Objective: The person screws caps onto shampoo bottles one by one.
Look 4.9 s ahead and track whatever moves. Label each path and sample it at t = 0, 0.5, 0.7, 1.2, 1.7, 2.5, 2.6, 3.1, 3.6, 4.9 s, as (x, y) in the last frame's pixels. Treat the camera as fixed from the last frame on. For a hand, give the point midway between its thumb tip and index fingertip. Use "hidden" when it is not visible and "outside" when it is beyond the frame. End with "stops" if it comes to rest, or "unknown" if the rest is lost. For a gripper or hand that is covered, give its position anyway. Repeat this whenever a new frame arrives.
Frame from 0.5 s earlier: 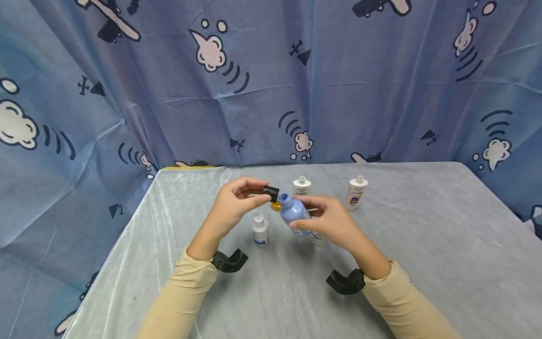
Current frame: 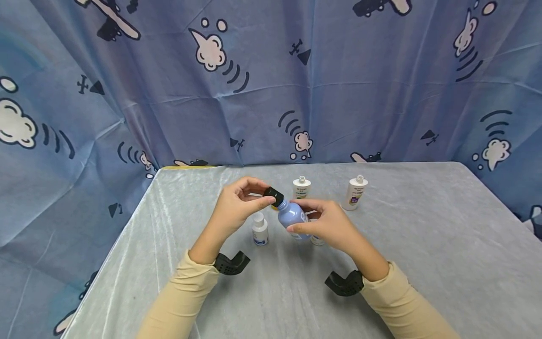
black bottle cap: (274, 197) (276, 199) (276, 200) (278, 202) (280, 202) (279, 205) stops

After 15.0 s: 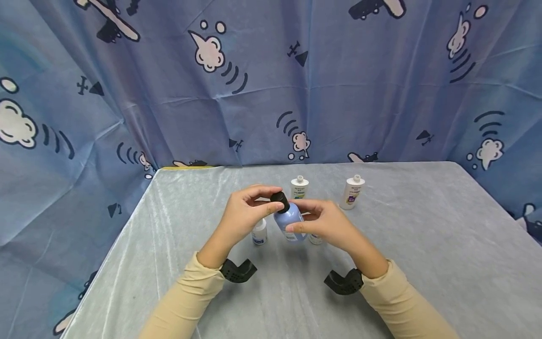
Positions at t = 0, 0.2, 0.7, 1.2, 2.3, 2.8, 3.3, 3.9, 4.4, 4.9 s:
blue shampoo bottle: (290, 221) (291, 220) (290, 199) (268, 189) (242, 197) stops
black bottle cap: (279, 202) (281, 200) (275, 180) (257, 173) (235, 182) stops
left hand: (291, 199) (292, 195) (285, 175) (269, 169) (248, 179) (249, 182) (259, 176) (283, 191) (288, 202) (290, 204)
right hand: (295, 216) (296, 212) (286, 191) (280, 186) (306, 189) (316, 188) (322, 183) (320, 183) (314, 185) (308, 188)

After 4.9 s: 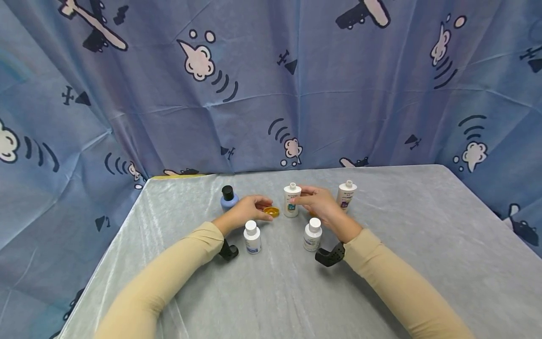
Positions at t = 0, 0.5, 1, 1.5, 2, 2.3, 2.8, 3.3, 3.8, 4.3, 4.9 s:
white bottle with teal label: (291, 201) (290, 200) (296, 199) (308, 185) (313, 186) (315, 202) (313, 221) (311, 221) (313, 231) (313, 236) (309, 238)
amber oval cap: (271, 212) (271, 212) (271, 210) (270, 193) (278, 189) (276, 192) (272, 200) (275, 204) (275, 210) (278, 215) (282, 222)
left hand: (283, 210) (283, 211) (283, 211) (281, 193) (288, 190) (287, 191) (280, 200) (285, 202) (281, 209) (286, 214) (290, 218)
right hand: (301, 193) (300, 194) (305, 191) (313, 179) (315, 181) (314, 189) (311, 205) (309, 212) (307, 223) (303, 229) (301, 233)

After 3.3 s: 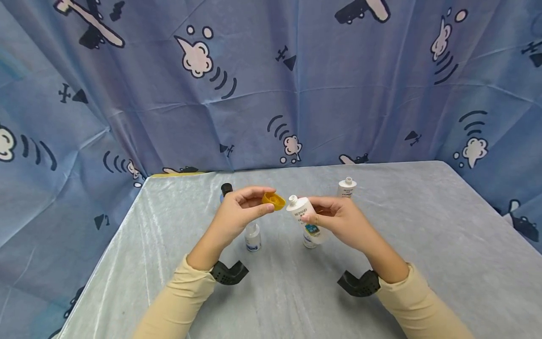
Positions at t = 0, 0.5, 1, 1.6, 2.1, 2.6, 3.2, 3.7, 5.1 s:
white bottle with teal label: (306, 219) (305, 230) (304, 235) (304, 239) stops
amber oval cap: (274, 202) (273, 207) (276, 213) (280, 220) stops
left hand: (284, 200) (280, 207) (285, 212) (290, 216) (292, 220) (293, 223) (290, 218) (293, 223) (289, 214)
right hand: (308, 210) (306, 221) (303, 227) (301, 231) (299, 234) (299, 234) (298, 232) (298, 236) (300, 232)

